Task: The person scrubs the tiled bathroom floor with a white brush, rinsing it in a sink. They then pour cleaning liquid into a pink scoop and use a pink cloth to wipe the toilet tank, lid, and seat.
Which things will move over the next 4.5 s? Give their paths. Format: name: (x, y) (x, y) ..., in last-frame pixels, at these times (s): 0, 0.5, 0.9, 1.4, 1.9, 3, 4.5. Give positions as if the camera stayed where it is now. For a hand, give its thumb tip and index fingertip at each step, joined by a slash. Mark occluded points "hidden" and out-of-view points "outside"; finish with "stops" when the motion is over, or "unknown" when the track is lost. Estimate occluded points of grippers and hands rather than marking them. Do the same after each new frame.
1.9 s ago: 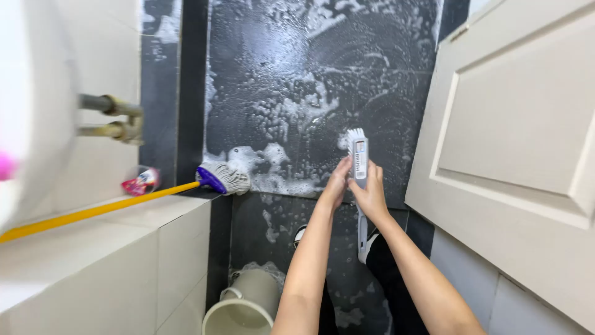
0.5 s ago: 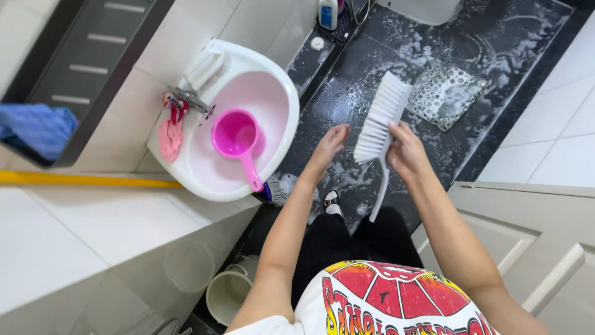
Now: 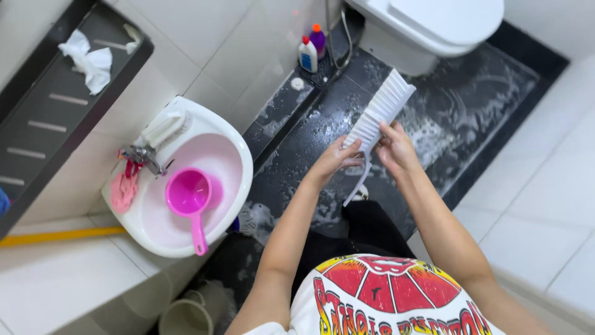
white scrub brush with grey handle: (377, 121) (261, 143) (206, 194) (186, 178) (175, 185) (175, 176) (164, 168)
chrome sink faucet lever: (133, 154) (133, 154) (133, 154) (145, 139) (131, 147) stops
left hand: (359, 141)/(360, 138) (261, 163)/(262, 163) (200, 207)/(199, 204) (176, 194)/(168, 193) (191, 191)/(164, 180) (185, 186)/(169, 178) (176, 185)/(163, 181)
right hand: (384, 124)/(380, 116) (264, 142)/(259, 138) (208, 163)/(207, 150) (158, 140)/(156, 135) (178, 183)/(169, 174) (187, 169)/(174, 153) (184, 163)/(180, 149)

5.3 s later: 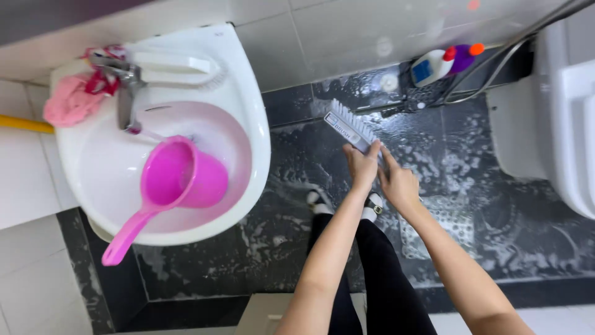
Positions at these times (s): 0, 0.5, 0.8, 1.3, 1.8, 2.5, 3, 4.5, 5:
white scrub brush with grey handle: (356, 133) (379, 99) (317, 116) (326, 103) (360, 104) (303, 116) (375, 110) (330, 129) (292, 122)
left hand: (379, 142)/(360, 145) (324, 123)/(320, 123) (327, 112)/(315, 105) (344, 111)/(333, 100) (342, 113)/(333, 102) (302, 122)/(290, 114) (326, 121)/(318, 111) (339, 135)/(331, 126) (288, 134)/(278, 129)
right hand: (378, 171)/(384, 146) (384, 116)/(388, 106) (334, 131)/(330, 120) (342, 123)/(341, 119) (363, 124)/(368, 113) (309, 136)/(309, 125) (382, 129)/(386, 116) (344, 143)/(341, 132) (301, 134)/(298, 122)

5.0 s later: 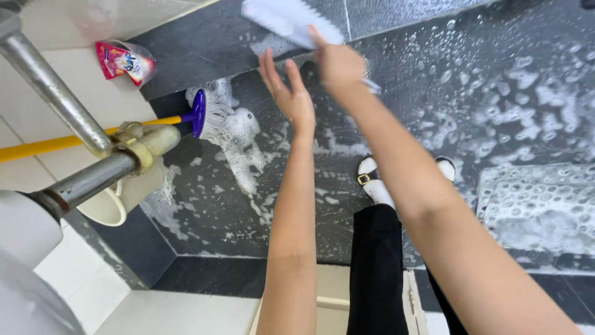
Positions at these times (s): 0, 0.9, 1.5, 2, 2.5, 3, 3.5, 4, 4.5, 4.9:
white scrub brush with grey handle: (299, 26) (370, 54) (534, 256) outside outside outside outside (81, 279) (120, 278) (94, 250)
left hand: (289, 62)/(268, 49) (344, 84)/(315, 72) (529, 267)/(485, 182) unknown
right hand: (317, 53)/(310, 25) (394, 89)/(392, 61) outside unknown

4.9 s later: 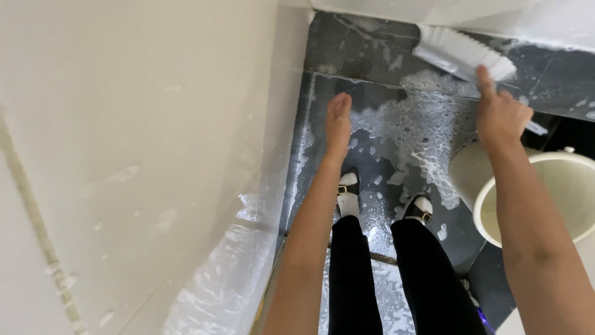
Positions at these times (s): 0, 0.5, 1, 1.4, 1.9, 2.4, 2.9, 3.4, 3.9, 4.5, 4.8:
white scrub brush with grey handle: (467, 58) (444, 63) (330, 72) (576, 100) (562, 103) (430, 92) (472, 186) (425, 166) (347, 152) (337, 137) (420, 161)
left hand: (347, 99)/(344, 95) (345, 93)/(338, 86) (346, 78)/(323, 66) (435, 88)/(415, 70) (474, 93)/(458, 72) (420, 102)/(406, 87) (411, 156)/(395, 142) (388, 190)/(376, 176) (362, 167)/(350, 155) (343, 164)/(327, 154) (346, 176)/(334, 166)
right hand: (486, 99)/(482, 67) (455, 96)/(461, 71) (351, 102)/(352, 77) (550, 129)/(580, 120) (541, 120)/(575, 113) (419, 134)/(438, 116) (459, 221)/(478, 206) (431, 193)/(437, 179) (363, 174)/(363, 161) (348, 158)/(350, 143) (415, 173)/(424, 165)

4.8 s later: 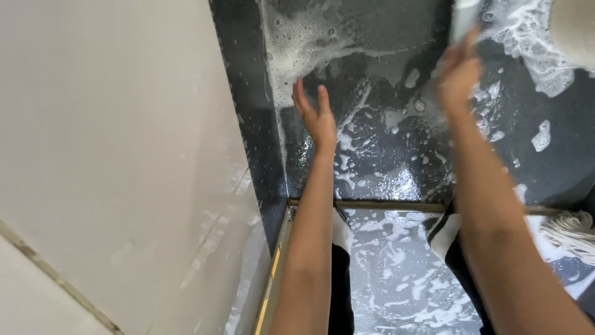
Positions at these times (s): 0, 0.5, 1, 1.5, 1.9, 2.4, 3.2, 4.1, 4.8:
white scrub brush with grey handle: (465, 19) (511, 107) (512, 229) outside outside outside hidden hidden hidden
left hand: (323, 87)/(299, 78) (351, 115)/(321, 101) (422, 167)/(402, 141) (461, 215)/(442, 190) (441, 231)/(422, 206) (359, 249)/(341, 233) outside unknown
right hand: (457, 48)/(474, 26) (480, 109)/(468, 118) (450, 212)/(456, 201) (452, 219)/(456, 198) (515, 244)/(533, 235) (392, 253)/(391, 234) unknown

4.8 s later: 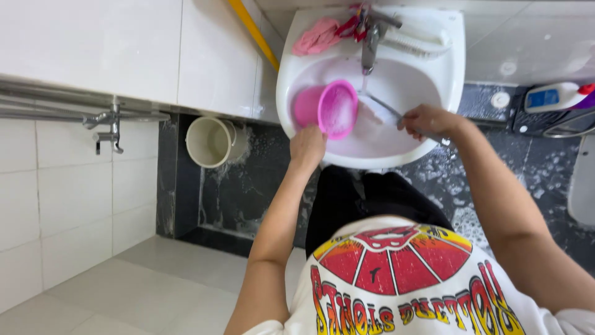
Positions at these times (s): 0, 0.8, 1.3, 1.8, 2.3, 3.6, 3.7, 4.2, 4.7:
white scrub brush with grey handle: (381, 112) (361, 101) (349, 95) stops
pink plastic scoop: (330, 109) (324, 83) (322, 84) (321, 81) (297, 77) (332, 100) (335, 103) (358, 107) (358, 107)
left hand: (328, 134)/(320, 139) (324, 117)/(310, 119) (318, 120)/(306, 119) (323, 122)/(313, 124) (308, 121)/(299, 121) (326, 122)/(321, 127) (323, 116)/(310, 114) (377, 99)/(375, 98) (381, 61)/(394, 69)
right hand: (404, 121)/(404, 128) (347, 116)/(351, 106) (358, 89)/(364, 83) (359, 83)/(355, 82) (353, 73)/(356, 86) (361, 78)/(354, 70) (358, 81)/(352, 69) (372, 84)/(367, 78) (372, 79)/(372, 70)

